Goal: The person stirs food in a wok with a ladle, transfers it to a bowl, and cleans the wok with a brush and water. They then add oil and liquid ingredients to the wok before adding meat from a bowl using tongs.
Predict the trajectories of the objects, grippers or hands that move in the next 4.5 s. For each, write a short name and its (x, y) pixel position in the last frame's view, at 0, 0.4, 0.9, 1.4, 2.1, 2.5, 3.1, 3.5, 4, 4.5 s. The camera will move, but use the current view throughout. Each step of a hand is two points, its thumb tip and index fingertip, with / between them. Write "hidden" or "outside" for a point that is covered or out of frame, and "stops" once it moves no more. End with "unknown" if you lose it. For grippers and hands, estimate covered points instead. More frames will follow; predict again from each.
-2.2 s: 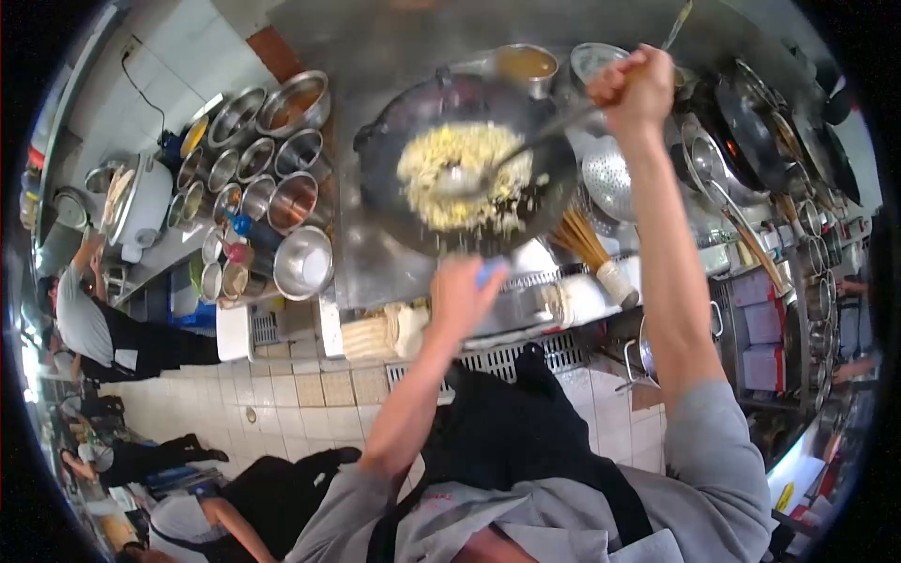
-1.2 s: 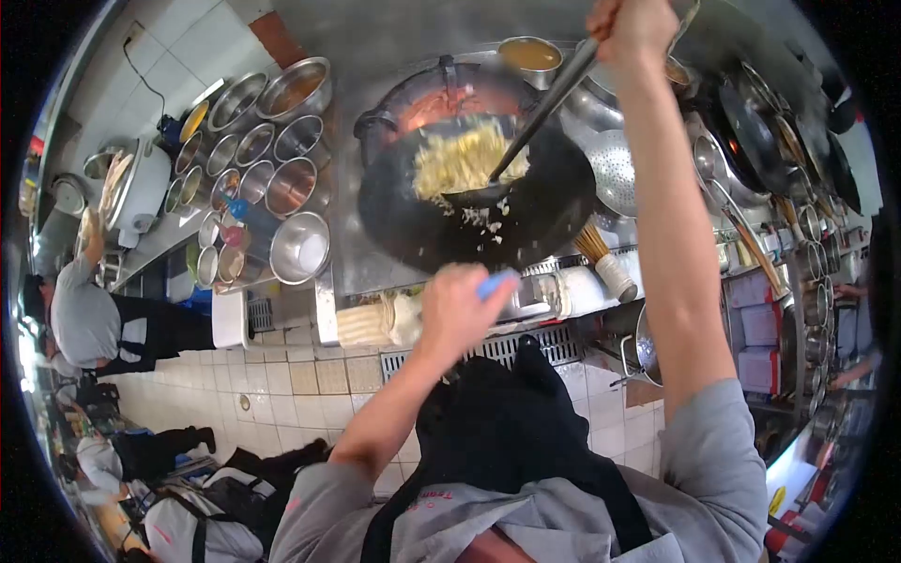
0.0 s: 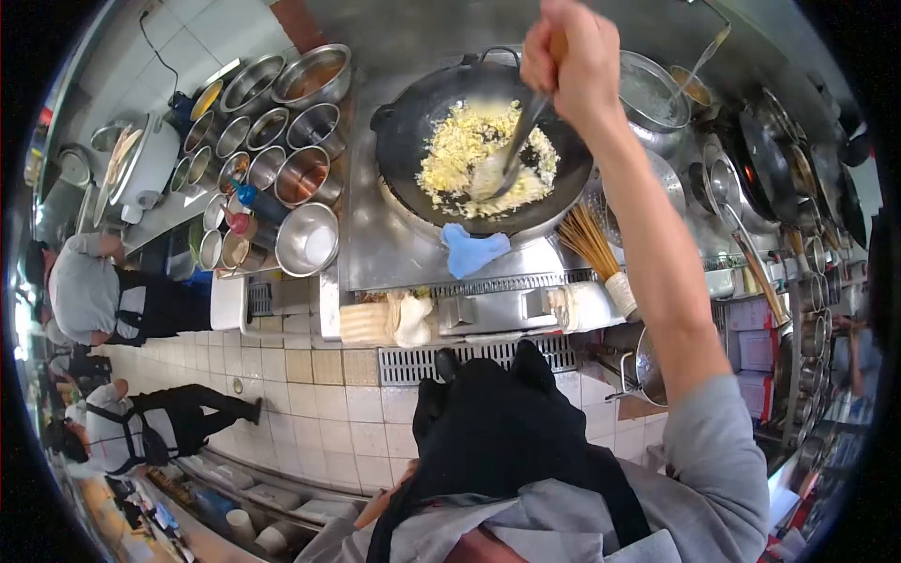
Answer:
black wok: (483, 149) (483, 149) (486, 148) (506, 192) (521, 202) (582, 168) (563, 161) (566, 158) (598, 155) (550, 148)
steel ladle with wooden handle: (521, 132) (502, 98) (540, 115) (600, 185) (607, 142) (574, 248) (574, 248) (574, 248) (574, 248) (579, 214)
blue cloth: (472, 249) (472, 249) (491, 245) (524, 308) (526, 342) (552, 252) (528, 244) (533, 243) (565, 240) (543, 243)
left hand: (425, 466)/(422, 461) (398, 417)/(389, 414) (499, 259)/(488, 239) (526, 317)/(492, 325) (524, 334)/(499, 338) (515, 245)/(492, 253) (503, 237)/(487, 250) (506, 239)/(489, 252) (517, 245)/(503, 249) (520, 246)/(502, 249)
right hand: (552, 10)/(543, 47) outside/(532, 12) (630, 39)/(609, 67) (740, 67)/(725, 89) (778, 137)/(749, 142) (705, 348)/(702, 344) (700, 310)/(698, 310) (703, 309)/(701, 310) (667, 327)/(656, 325) (643, 280)/(647, 254)

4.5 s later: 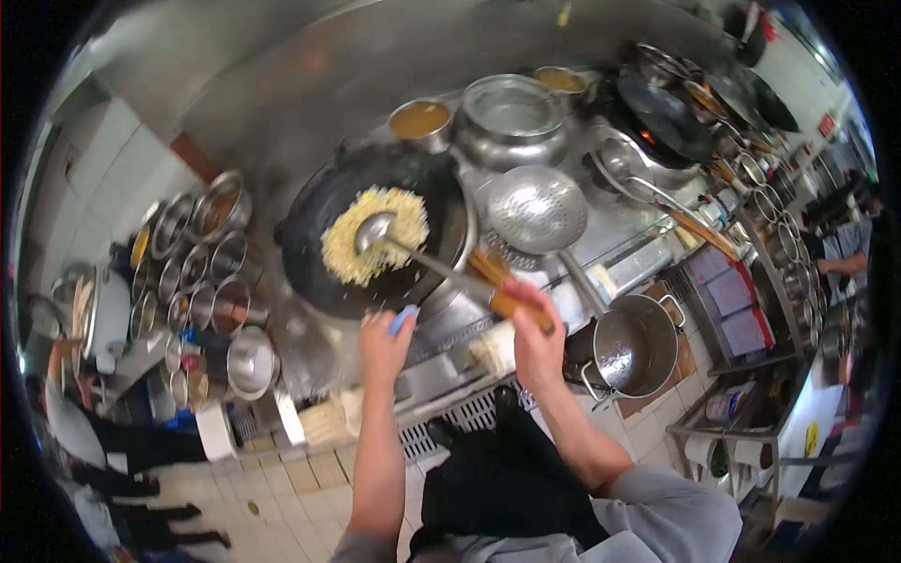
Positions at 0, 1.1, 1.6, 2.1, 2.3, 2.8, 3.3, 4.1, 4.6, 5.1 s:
black wok: (374, 232) (356, 272) (364, 270) (360, 284) (346, 250) (343, 245) (347, 245) (352, 244) (349, 242) (345, 242)
steel ladle with wooden handle: (448, 270) (371, 241) (359, 208) (350, 177) (319, 207) (355, 195) (321, 221) (354, 224) (344, 194) (312, 199)
blue cloth: (403, 318) (409, 347) (424, 377) (423, 399) (391, 333) (393, 323) stops
left hand: (412, 318)/(398, 326) (423, 348)/(404, 358) (437, 379)/(420, 386) (437, 398)/(416, 407) (403, 334)/(385, 343) (402, 327)/(388, 329) stops
right hand: (517, 312)/(519, 283) (355, 101)/(361, 156) (393, 56)/(390, 113) outside/(358, 38) outside/(300, 90) (358, 135)/(356, 167) (281, 142)/(295, 174) (358, 126)/(358, 167) (338, 108)/(335, 138) (262, 111)/(273, 136)

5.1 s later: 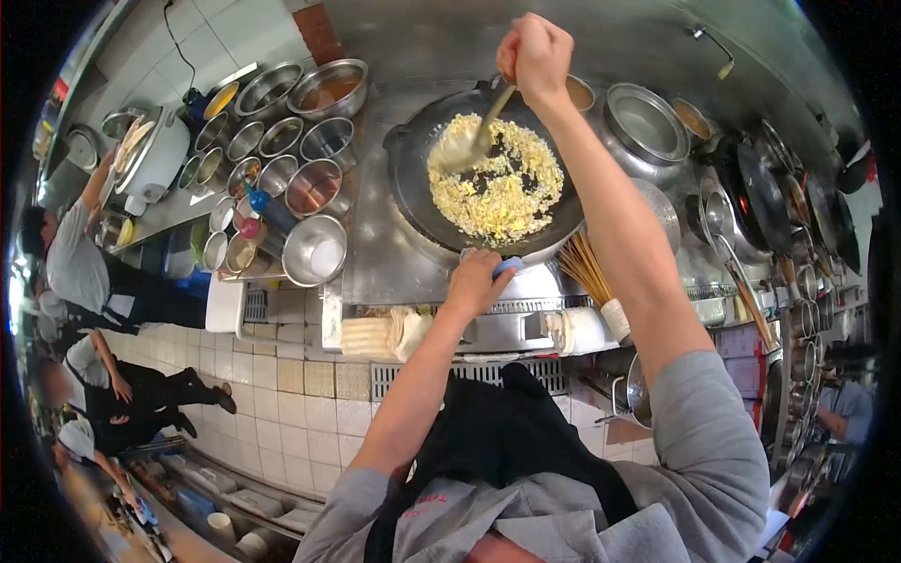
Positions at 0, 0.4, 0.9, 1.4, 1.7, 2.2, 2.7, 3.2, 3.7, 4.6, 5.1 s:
black wok: (489, 172) (493, 172) (494, 217) (496, 245) (498, 211) (491, 174) (492, 175) (493, 175) (493, 176) (494, 183) (499, 226)
steel ladle with wooden handle: (487, 118) (523, 131) (563, 183) (599, 155) (602, 175) (538, 252) (555, 251) (522, 233) (558, 236) (552, 275) (566, 255)
blue cloth: (507, 265) (506, 265) (513, 314) (526, 354) (514, 342) (508, 266) (506, 266) (507, 266) (510, 265) (514, 283) (519, 362)
left hand: (511, 269)/(496, 270) (513, 269)/(498, 268) (527, 315)/(496, 322) (535, 354)/(506, 362) (525, 339)/(499, 343) (517, 268)/(495, 272) (514, 268)/(494, 271) (517, 268)/(497, 271) (518, 268)/(498, 270) (525, 285)/(501, 291) (530, 357)/(505, 364)
right hand: (518, 16)/(514, 43) outside/(540, 22) (690, 81)/(684, 99) (717, 56)/(704, 76) (753, 159)/(734, 162) (568, 327)/(573, 297) (572, 326)/(563, 315) (542, 302)/(538, 283) (609, 317)/(609, 279) (614, 381)/(614, 330) (617, 354)/(620, 307)

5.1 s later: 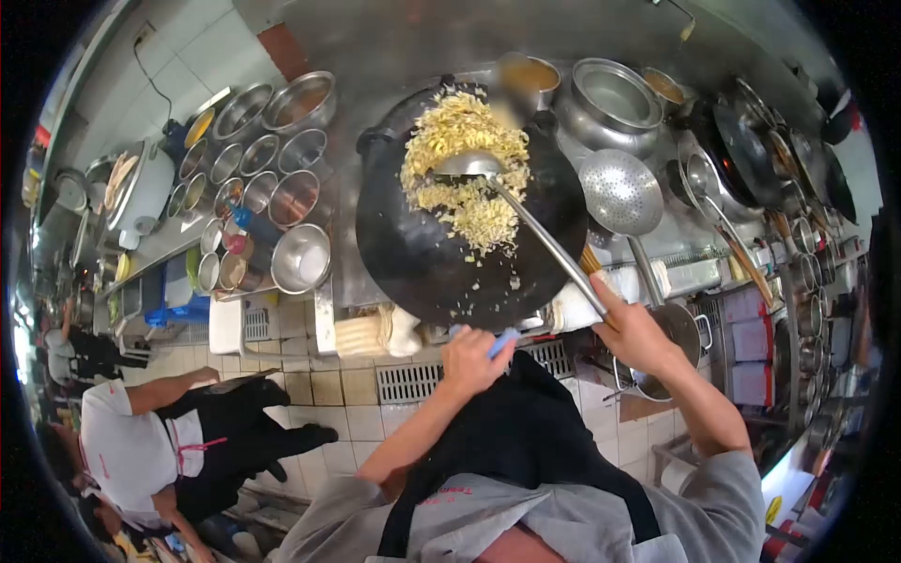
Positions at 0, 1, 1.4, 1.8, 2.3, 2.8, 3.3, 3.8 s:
black wok: (472, 211) (463, 165) stops
steel ladle with wooden handle: (535, 228) (556, 212) (488, 207) (510, 203) (519, 240) (527, 225) (491, 195) (476, 204)
blue cloth: (501, 341) (483, 249) (481, 248) (483, 249) (477, 251) (476, 252) (469, 254) (465, 259)
left hand: (514, 336)/(490, 345) (491, 253)/(474, 257) (488, 252)/(474, 253) (488, 251)/(475, 245) (490, 251)/(478, 249) (490, 250)/(479, 248) (452, 262)/(446, 246) (266, 257)/(247, 256)
right hand: (601, 322)/(597, 273) (611, 282)/(610, 243) (520, 280)/(517, 245) (538, 276)/(531, 254) (570, 292)/(557, 277) (580, 285)/(567, 276) (528, 260)/(519, 235) (505, 288)/(507, 259)

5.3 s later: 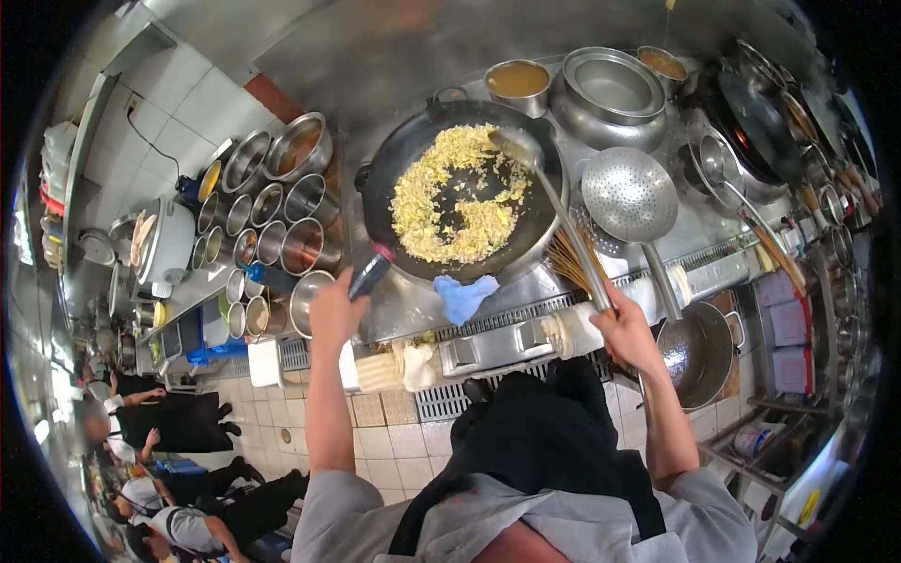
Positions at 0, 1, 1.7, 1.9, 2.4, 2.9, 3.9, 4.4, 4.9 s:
black wok: (462, 189) (462, 189) (462, 189) (462, 189) (463, 194) (467, 225) (469, 220) (458, 186) (461, 192)
steel ladle with wooden handle: (569, 228) (502, 266) (487, 189) (451, 218) (542, 255) (562, 321) (518, 254) (554, 259) (549, 284)
blue cloth: (463, 297) (463, 297) (463, 297) (463, 297) (484, 287) (500, 319) (498, 346) (476, 283) (496, 336)
red-capped sauce squeeze bottle: (366, 276) (247, 310) (265, 306) stops
left hand: (364, 299)/(348, 270) (257, 305)/(241, 305) (286, 319)/(267, 316) (344, 327)/(328, 314) (484, 292)/(475, 287) (506, 323)/(483, 336) (502, 352)/(483, 361) (474, 289)/(471, 279) (517, 366)/(502, 340)
right hand: (596, 320)/(601, 280) (567, 368)/(563, 322) (508, 263)/(518, 228) (504, 284)/(499, 243) (610, 353)/(607, 306) (665, 420)/(655, 366) (592, 339)/(590, 292) (609, 373)/(610, 328) (619, 398)/(617, 352)

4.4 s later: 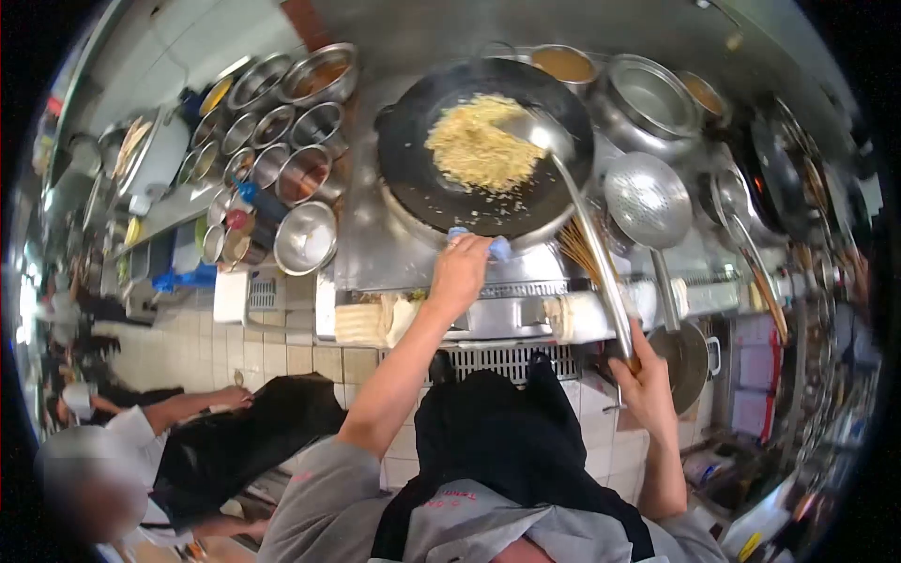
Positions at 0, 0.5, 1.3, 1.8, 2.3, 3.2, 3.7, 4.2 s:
black wok: (484, 148) (485, 154) (485, 154) (496, 154) (484, 147) (486, 194) (490, 158) (486, 151)
steel ladle with wooden handle: (590, 236) (575, 262) (677, 293) (675, 310) (586, 294) (592, 351) (568, 284) (498, 228)
blue cloth: (493, 246) (496, 307) (501, 322) stops
white cloth: (401, 318) (401, 318) (416, 309) (451, 254) (458, 242) (446, 314) (458, 260) (457, 243)
left hand: (495, 250)/(492, 239) (517, 342)/(506, 311) (410, 289)/(443, 290) (464, 241)/(452, 257) (459, 212)/(473, 223) (453, 290)/(454, 295) (462, 247)/(464, 246) (455, 218)/(459, 227)
right hand: (623, 362)/(632, 318) (626, 390)/(630, 344) (654, 392)/(680, 359) (640, 394)/(650, 381) (578, 398)/(581, 377) (636, 456)/(632, 415) (627, 395)/(633, 347) (551, 308)/(550, 270)

